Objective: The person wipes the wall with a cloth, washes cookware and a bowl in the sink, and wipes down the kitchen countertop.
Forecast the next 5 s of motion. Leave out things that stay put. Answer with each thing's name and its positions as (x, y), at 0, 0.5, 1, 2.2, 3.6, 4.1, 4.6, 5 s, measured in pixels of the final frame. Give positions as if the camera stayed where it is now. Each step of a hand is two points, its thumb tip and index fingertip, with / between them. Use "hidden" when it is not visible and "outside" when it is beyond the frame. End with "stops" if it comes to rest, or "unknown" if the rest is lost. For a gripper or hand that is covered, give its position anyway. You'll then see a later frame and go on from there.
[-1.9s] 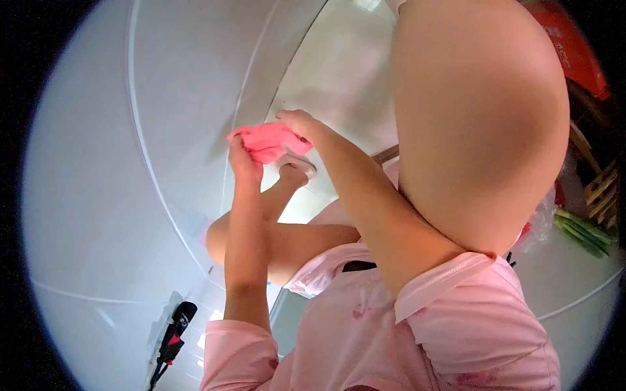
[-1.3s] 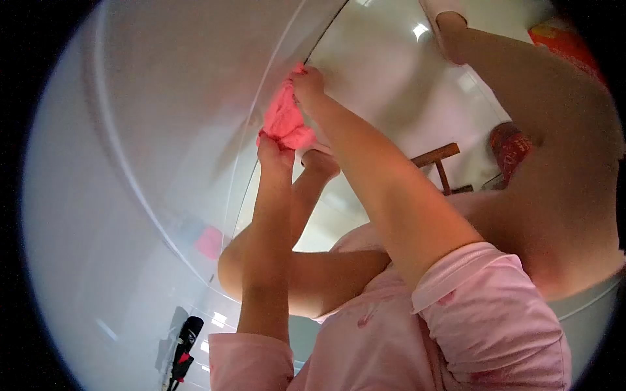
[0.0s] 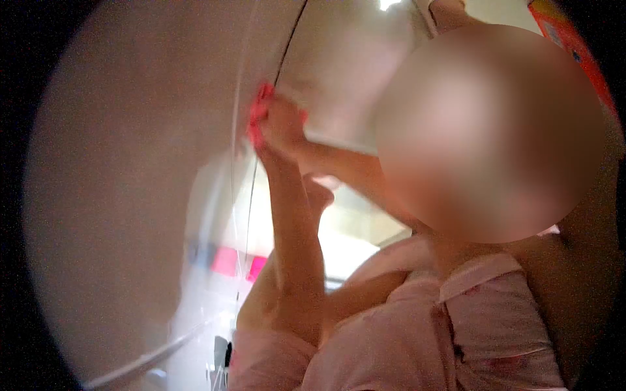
pink cloth: (261, 115) (269, 108) (246, 121) (280, 327) (295, 377) outside outside outside
left hand: (262, 103)/(272, 89) (269, 98)/(277, 84) (235, 118)/(241, 98) (271, 335)/(257, 322) (290, 375)/(291, 371) outside unknown
right hand: (257, 110)/(263, 101) (264, 99)/(266, 96) (253, 87)/(244, 87) (313, 376)/(283, 376) (287, 363)/(288, 359) (293, 384)/(297, 381) unknown

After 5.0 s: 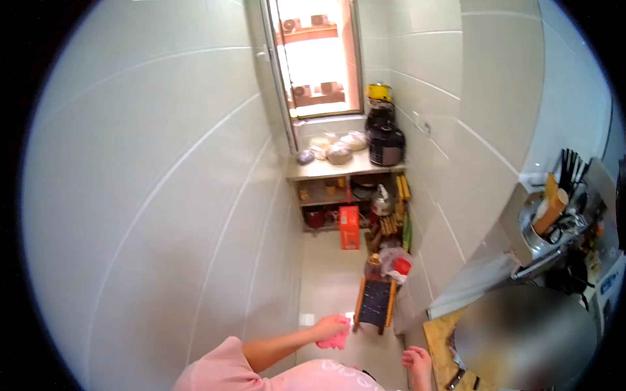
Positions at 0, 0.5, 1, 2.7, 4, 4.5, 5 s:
pink cloth: (335, 336) (345, 347) (353, 370) (304, 374) (333, 326) (340, 243) (361, 233)
left hand: (348, 329)/(348, 332) (351, 340)/(351, 340) (357, 360)/(357, 362) (302, 361)/(305, 360) (334, 318)/(336, 317) (339, 242)/(347, 235) (352, 245)/(365, 230)
right hand: (413, 353)/(411, 349) (396, 344)/(392, 342) (391, 348)/(386, 346) (371, 343)/(366, 342) (402, 328)/(399, 329) (351, 248)/(359, 248) (364, 224)/(366, 223)

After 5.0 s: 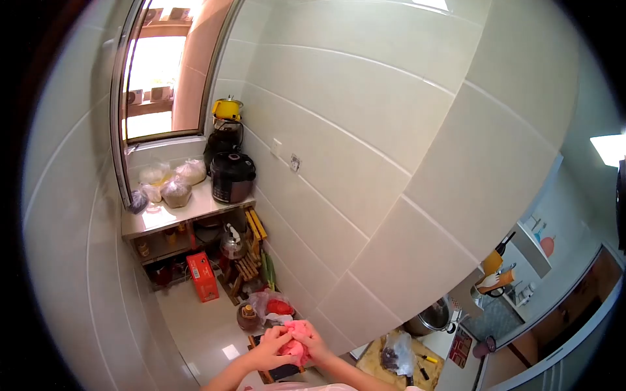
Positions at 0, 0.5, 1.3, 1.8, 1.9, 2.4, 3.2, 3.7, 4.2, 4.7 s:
pink cloth: (295, 343) (301, 344) (290, 354) (287, 351) (285, 350) (276, 346) (279, 341) (262, 344) (231, 336) (242, 338)
left hand: (295, 361)/(295, 335) (297, 358)/(301, 330) (291, 359)/(276, 327) (288, 354)/(282, 336) (289, 355)/(283, 332) (278, 347)/(275, 335) (274, 347)/(274, 337) (263, 344)/(262, 334) (229, 331)/(230, 326) (240, 332)/(238, 327)
right hand: (295, 334)/(290, 326) (304, 338)/(301, 323) (297, 347)/(287, 332) (293, 344)/(286, 329) (292, 343)/(285, 330) (287, 339)/(283, 328) (278, 349)/(279, 335) (263, 368)/(264, 351) (277, 369)/(276, 356) (289, 352)/(283, 345)

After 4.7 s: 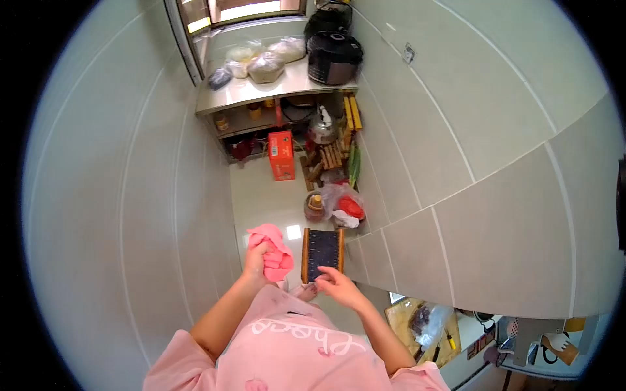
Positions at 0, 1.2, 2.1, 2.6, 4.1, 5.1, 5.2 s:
pink cloth: (272, 251) (278, 290) (294, 292) (302, 290) (323, 320) outside hidden
left hand: (272, 245)/(274, 236) (277, 279)/(289, 281) (295, 280)/(304, 281) (304, 279)/(312, 278) (317, 304)/(331, 294) unknown
right hand: (319, 282)/(319, 269) (296, 303)/(296, 285) (308, 308)/(308, 291) (320, 297)/(314, 285) (318, 328)/(331, 300) (485, 93)/(507, 73) (465, 48)/(489, 35)

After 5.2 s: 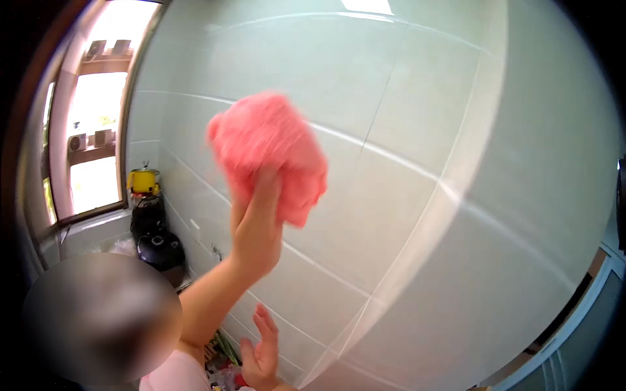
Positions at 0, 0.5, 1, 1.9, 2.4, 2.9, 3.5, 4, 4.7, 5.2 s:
pink cloth: (270, 154) outside outside (400, 69) (377, 103) hidden (508, 179) outside outside outside
left hand: (255, 172)/(267, 145) outside outside (395, 78)/(402, 68) (364, 81)/(378, 91) (530, 7)/outside (516, 237)/(522, 208) outside outside outside
right hand: (246, 340)/(258, 319) (251, 240)/(271, 216) (280, 244)/(296, 218) (281, 207)/(281, 190) (323, 151)/(382, 104) unknown

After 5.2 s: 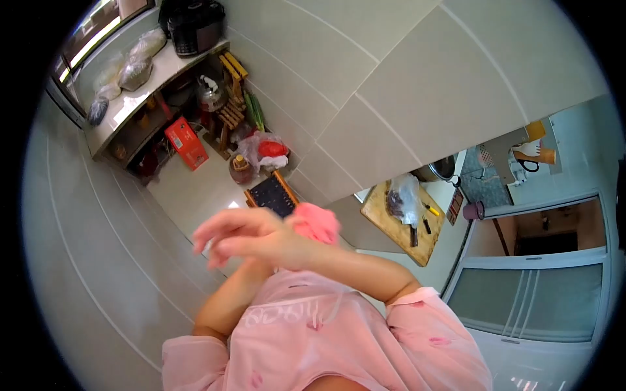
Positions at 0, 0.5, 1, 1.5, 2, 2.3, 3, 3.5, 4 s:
pink cloth: (313, 225) (268, 238) (366, 281) (425, 270) (455, 286) (480, 280) (511, 269) (513, 229) (518, 195)
left hand: (298, 214)/(314, 214) (256, 217)/(275, 212) (358, 264)/(366, 261) (432, 257)/(429, 258) (464, 276)/(460, 281) (485, 275)/(484, 283) (516, 264)/(514, 268) (519, 219)/(517, 224) (519, 191)/(516, 189)
right hand: (225, 248)/(203, 236) (359, 253)/(343, 247) (396, 280)/(390, 273) (425, 294)/(420, 290) (450, 308)/(450, 304) (483, 288)/(483, 283) (513, 274)/(512, 269) (516, 228)/(515, 224) (521, 197)/(518, 195)

